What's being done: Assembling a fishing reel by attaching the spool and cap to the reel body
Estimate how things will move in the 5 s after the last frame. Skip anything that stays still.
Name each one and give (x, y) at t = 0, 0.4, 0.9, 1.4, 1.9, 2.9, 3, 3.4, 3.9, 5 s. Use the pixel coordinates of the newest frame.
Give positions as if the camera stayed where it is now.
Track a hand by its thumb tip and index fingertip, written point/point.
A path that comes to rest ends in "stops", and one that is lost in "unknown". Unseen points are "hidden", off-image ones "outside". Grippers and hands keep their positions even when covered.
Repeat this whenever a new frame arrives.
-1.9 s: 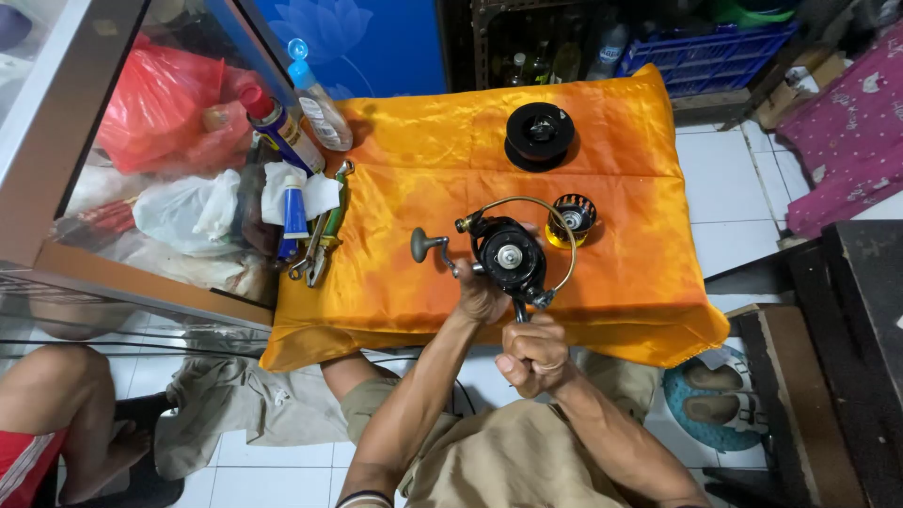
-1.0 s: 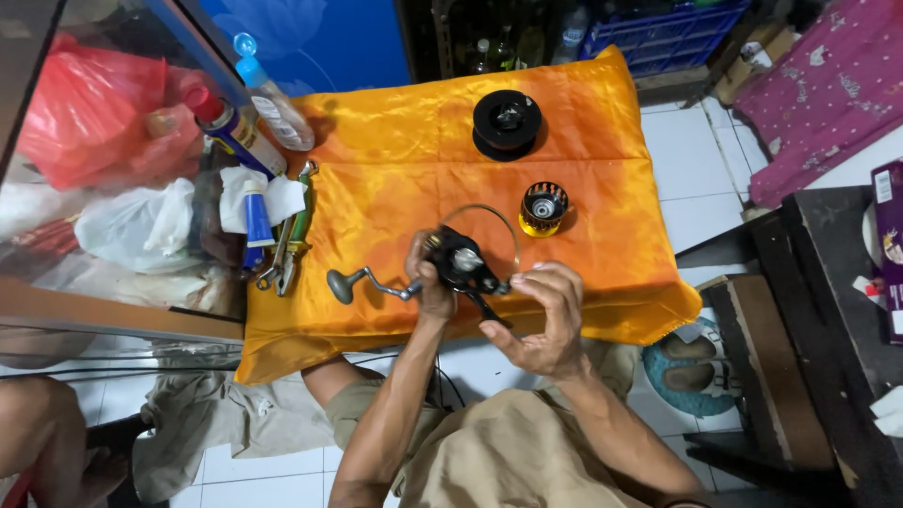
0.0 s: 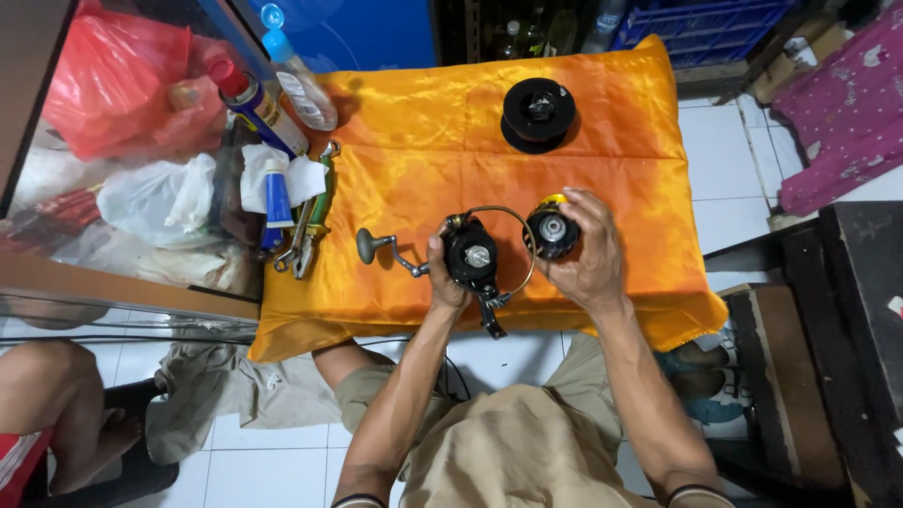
gold and black reel spool: (552, 229) (550, 240) (566, 239) (550, 224) (549, 226) (549, 226) (548, 228) (550, 233) (561, 241) (581, 227)
left hand: (435, 237)/(462, 221) (425, 238)/(461, 228) (416, 232)/(456, 224) (445, 249)/(463, 225) (449, 256)/(459, 236) (450, 251)/(466, 230) (449, 247)/(470, 230) (444, 238)/(469, 231) (437, 229)/(465, 231) (446, 226)/(472, 220)
right hand: (521, 245)/(559, 206) (515, 257)/(558, 215) (532, 252)/(582, 210) (527, 243)/(563, 197) (527, 247)/(560, 200) (526, 247)/(560, 202) (526, 249)/(560, 202) (527, 251)/(562, 206) (526, 254)/(577, 219) (565, 264)/(609, 197)

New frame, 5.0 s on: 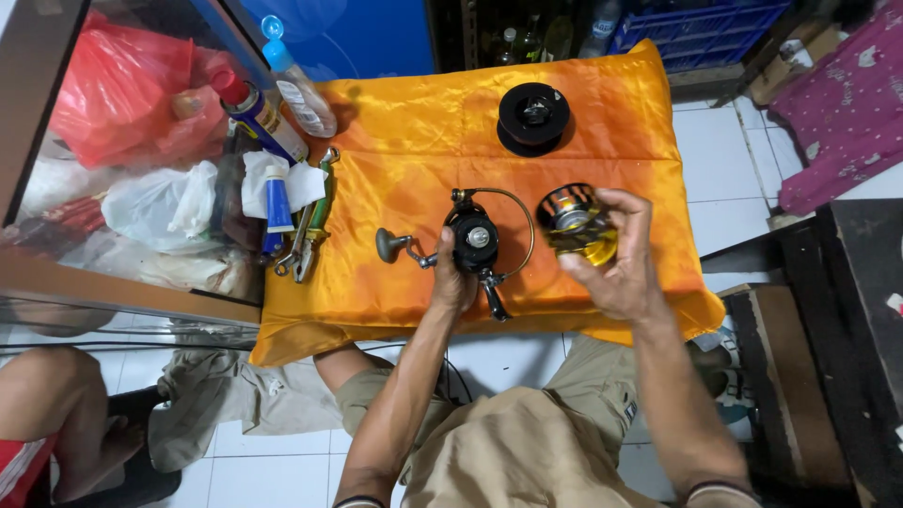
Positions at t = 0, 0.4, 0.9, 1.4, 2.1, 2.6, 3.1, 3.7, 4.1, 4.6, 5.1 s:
gold and black reel spool: (578, 224) (522, 247) (515, 240) (506, 240) (501, 235) (498, 242) (493, 251) (503, 244) (499, 249) (508, 245) (508, 246)
left hand: (446, 227)/(471, 221) (463, 218)/(479, 220) (457, 220)/(470, 221) (457, 219)/(470, 216) (457, 216)/(471, 215) (456, 216)/(466, 218) (455, 219)/(470, 218) (454, 221)/(465, 217) (457, 224)/(466, 221) stops
right hand: (563, 261)/(605, 194) (517, 274)/(522, 226) (509, 271)/(506, 223) (500, 273)/(493, 214) (475, 256)/(486, 201) (495, 279)/(481, 206) (492, 305)/(469, 210) (487, 266)/(535, 223) (511, 284)/(498, 218) (506, 307)/(508, 209) (518, 285)/(510, 215)

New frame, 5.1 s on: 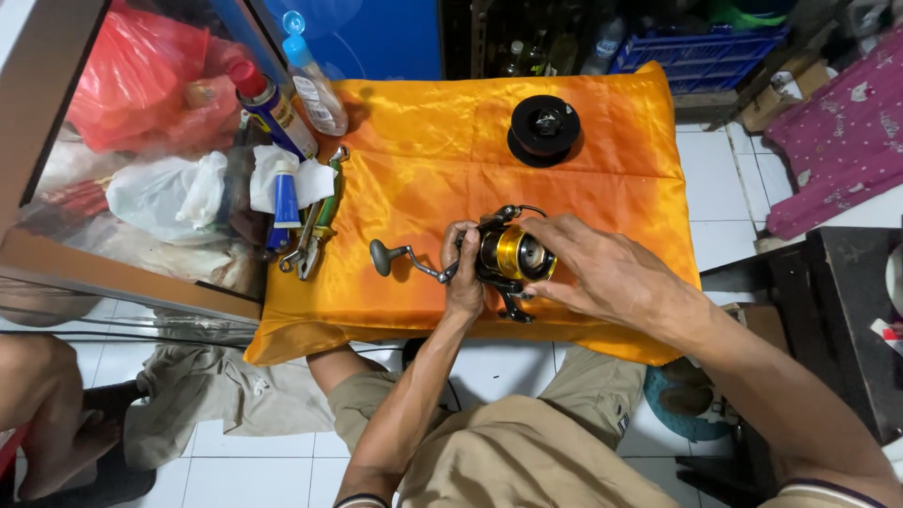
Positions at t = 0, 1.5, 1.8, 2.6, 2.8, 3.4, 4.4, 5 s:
gold and black reel spool: (522, 253) (523, 254) (523, 257) (523, 256) (523, 255) (518, 251) (500, 255) (500, 251)
left hand: (472, 228)/(478, 224) (472, 233)/(477, 230) (471, 233)/(477, 231) (467, 235)/(474, 230) (465, 229)/(476, 223) (461, 233)/(469, 228) (467, 218)/(505, 208) (463, 215)/(497, 216)
right hand: (531, 291)/(525, 222) (533, 298)/(533, 225) (527, 290)/(519, 226) (518, 290)/(537, 228) (512, 289)/(530, 225) (501, 272)/(544, 241) (485, 281)/(487, 228) (507, 272)/(510, 235)

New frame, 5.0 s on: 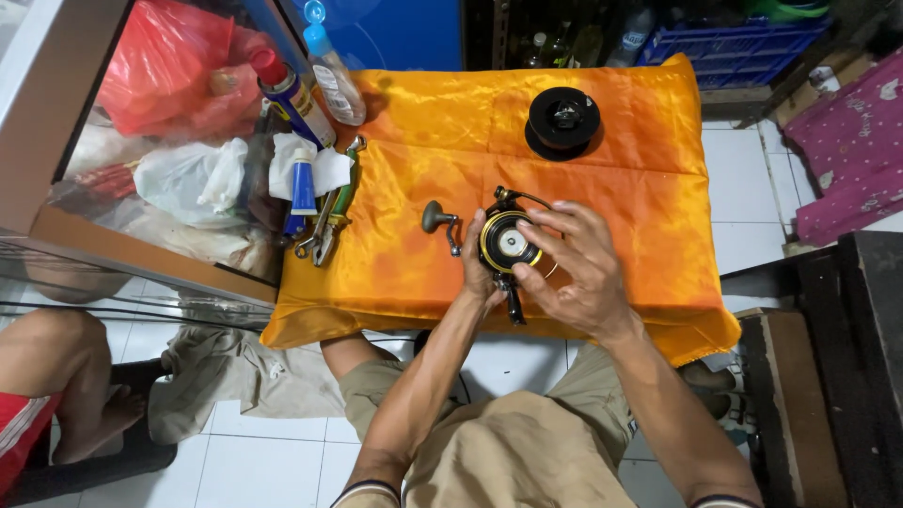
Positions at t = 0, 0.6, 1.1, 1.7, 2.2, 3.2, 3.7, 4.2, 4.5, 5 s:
gold and black reel spool: (511, 243) (516, 238) (523, 238) (524, 234) (548, 243) (556, 249) (554, 250) (542, 245) (544, 245) (555, 245)
left hand: (476, 208)/(511, 209) (476, 208)/(510, 213) (478, 213)/(503, 212) (478, 207)/(503, 216) (499, 217)/(514, 222) (494, 234)/(501, 223) (503, 238)/(497, 224) (489, 228)/(490, 215) stops
right hand: (517, 265)/(520, 227) (516, 271)/(522, 248) (512, 267)/(534, 253) (525, 267)/(535, 247) (561, 278)/(560, 261) (548, 273)/(567, 265) (541, 268)/(565, 263) (534, 282)/(552, 256) (542, 275)/(552, 257) (546, 271)/(563, 256)

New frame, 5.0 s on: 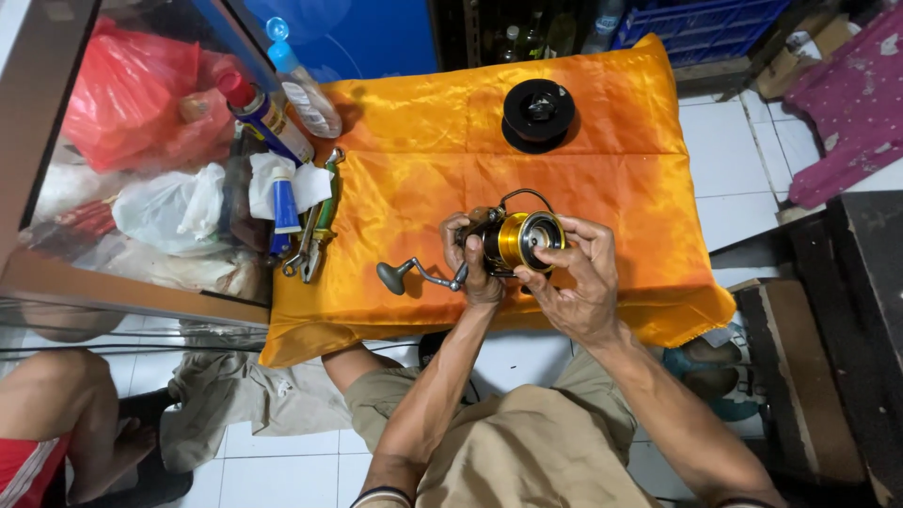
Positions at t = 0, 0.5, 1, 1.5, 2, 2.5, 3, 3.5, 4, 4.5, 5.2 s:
left hand: (470, 233)/(464, 217) (468, 230)/(464, 218) (462, 229)/(473, 218) (462, 233)/(466, 221) (466, 227)/(479, 220) (462, 228)/(474, 221) (465, 227)/(477, 222) (467, 226)/(485, 220) (469, 228)/(478, 222) (472, 224)/(485, 218) (484, 221)/(492, 214)
right hand: (524, 268)/(539, 252) (518, 269)/(542, 257) (525, 279)/(523, 261) (507, 270)/(527, 257) (530, 280)/(529, 262) (521, 269)/(528, 256) (514, 269)/(526, 258) (520, 286)/(533, 227) (501, 272)/(534, 216) (530, 293)/(514, 231) (509, 275)/(547, 219)

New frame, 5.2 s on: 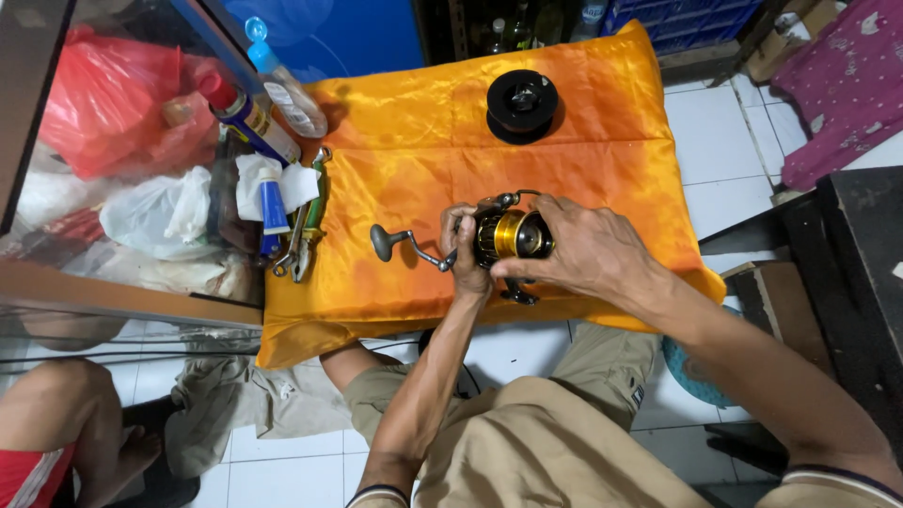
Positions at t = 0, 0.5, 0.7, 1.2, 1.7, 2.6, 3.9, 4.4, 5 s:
black spinning reel body with crank handle: (487, 238) (469, 226) (468, 224) (443, 208) (449, 216) (479, 209) (479, 184) (492, 178) (479, 179)
gold and black reel spool: (519, 236) (498, 223) (483, 217) (446, 192) (451, 203) (503, 195) (490, 174) (505, 164) (488, 167)
left hand: (468, 213)/(478, 207) (447, 202)/(468, 202) (425, 204)/(460, 203) (408, 180)/(447, 182) (413, 180)/(439, 193) (434, 161)/(482, 170) (485, 190)/(483, 129) (487, 150)/(494, 126) (480, 208)/(478, 143)
right hand: (495, 266)/(533, 209) (481, 254)/(515, 200) (486, 262)/(503, 166) (524, 210)/(523, 152) (483, 275)/(503, 240) (465, 249)/(476, 185) (514, 216)/(510, 124) (520, 168)/(514, 125) (525, 194)/(505, 121)

